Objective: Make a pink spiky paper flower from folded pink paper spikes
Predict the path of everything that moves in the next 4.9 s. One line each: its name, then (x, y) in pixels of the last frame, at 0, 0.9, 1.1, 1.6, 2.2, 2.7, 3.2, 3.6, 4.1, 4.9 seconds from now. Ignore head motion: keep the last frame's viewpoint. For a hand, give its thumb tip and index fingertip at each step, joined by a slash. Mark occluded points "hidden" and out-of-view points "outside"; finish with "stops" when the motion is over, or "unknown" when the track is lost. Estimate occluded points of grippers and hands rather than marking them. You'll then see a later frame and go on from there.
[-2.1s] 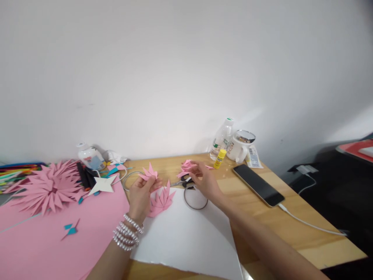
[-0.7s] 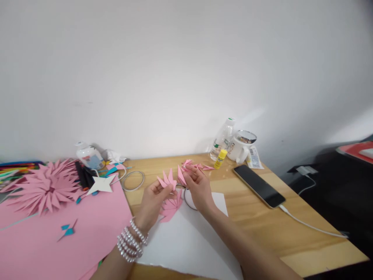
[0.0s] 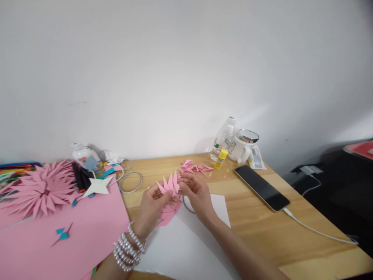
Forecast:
right hand: (181, 184)/(181, 176) (177, 190)/(182, 171) (178, 190)/(183, 171) (182, 186)/(188, 168) (180, 190)/(188, 170) (177, 192)/(185, 171) (176, 190)/(185, 171) (175, 192)/(184, 172) (175, 191)/(182, 175) (174, 194)/(180, 174)

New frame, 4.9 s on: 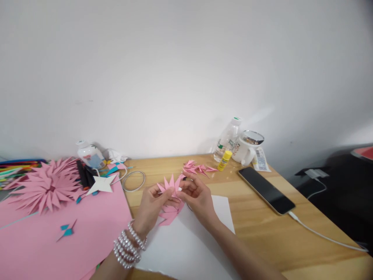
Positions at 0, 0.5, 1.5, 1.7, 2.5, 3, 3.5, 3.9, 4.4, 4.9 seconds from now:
pink paper spike fan (partly built): (170, 187) (174, 186) (172, 190) (147, 173) (171, 186) stops
folded pink paper spike: (178, 183) (181, 183) (177, 187) (153, 168) (178, 185) stops
left hand: (176, 189)/(175, 193) (181, 192)/(181, 192) (180, 196)/(177, 202) (157, 175)/(154, 178) (176, 188)/(176, 194) stops
right hand: (178, 193)/(184, 173) (180, 191)/(183, 176) (182, 187)/(188, 171) (191, 177)/(192, 171) (183, 191)/(183, 179) (181, 192)/(182, 176) (180, 194)/(181, 179) (180, 194)/(180, 181) (179, 196)/(179, 179) (185, 191)/(186, 179)

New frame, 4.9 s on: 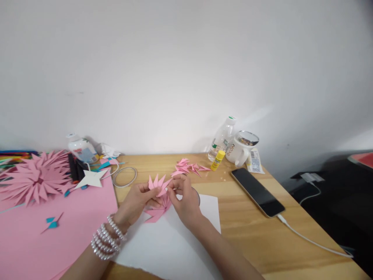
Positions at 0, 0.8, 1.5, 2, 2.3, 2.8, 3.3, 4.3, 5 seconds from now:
pink paper spike fan (partly built): (158, 185) (146, 175) (129, 169) (125, 168) (124, 169) (156, 183) (158, 184) (159, 185) (162, 186)
folded pink paper spike: (166, 184) (152, 173) (136, 169) (133, 168) (133, 169) hidden hidden hidden hidden
folded pink paper spike: (144, 188) (144, 188) (144, 188) (144, 188) (147, 182) (170, 180) (169, 180) (171, 181) (173, 185)
left hand: (164, 189)/(163, 194) (152, 181)/(152, 181) (137, 172)/(134, 173) (133, 171)/(131, 172) (135, 172)/(133, 173) (163, 188)/(164, 187) (164, 188)/(165, 187) (165, 189)/(164, 191) (166, 192)/(167, 194)
right hand: (172, 189)/(174, 178) (173, 186)/(179, 174) (170, 189)/(173, 173) (155, 191)/(145, 171) (150, 182)/(151, 166) (172, 185)/(176, 173) (170, 187)/(175, 174) (171, 190)/(182, 169) (169, 193)/(179, 169)

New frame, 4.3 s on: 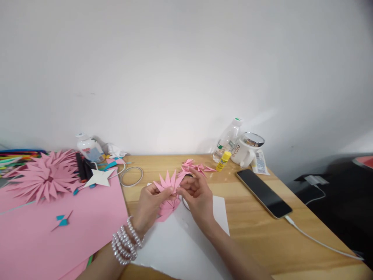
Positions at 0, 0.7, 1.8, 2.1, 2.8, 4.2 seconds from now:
right hand: (180, 189)/(190, 168) (177, 191)/(187, 168) (179, 189)/(185, 171) (183, 188)/(189, 167) (180, 192)/(180, 172) (180, 190)/(186, 174)

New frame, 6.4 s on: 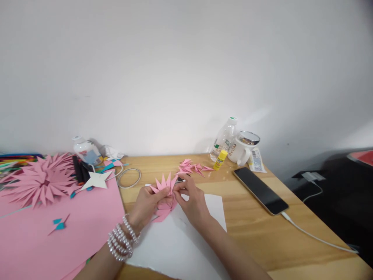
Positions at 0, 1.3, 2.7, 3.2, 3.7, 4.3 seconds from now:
left hand: (173, 189)/(173, 192) (174, 196)/(172, 197) (175, 197)/(174, 197) (170, 193)/(171, 195) stops

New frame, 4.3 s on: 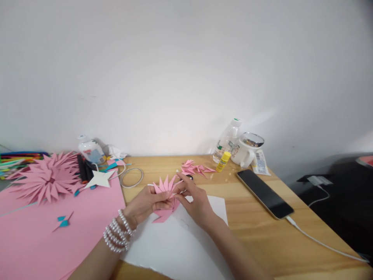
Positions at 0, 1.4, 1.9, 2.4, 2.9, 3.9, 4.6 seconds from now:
right hand: (178, 195)/(177, 174) (179, 194)/(180, 176) (180, 193)/(184, 179) (181, 191)/(185, 180) (179, 191)/(187, 180) (181, 188)/(189, 178) (181, 188)/(188, 176)

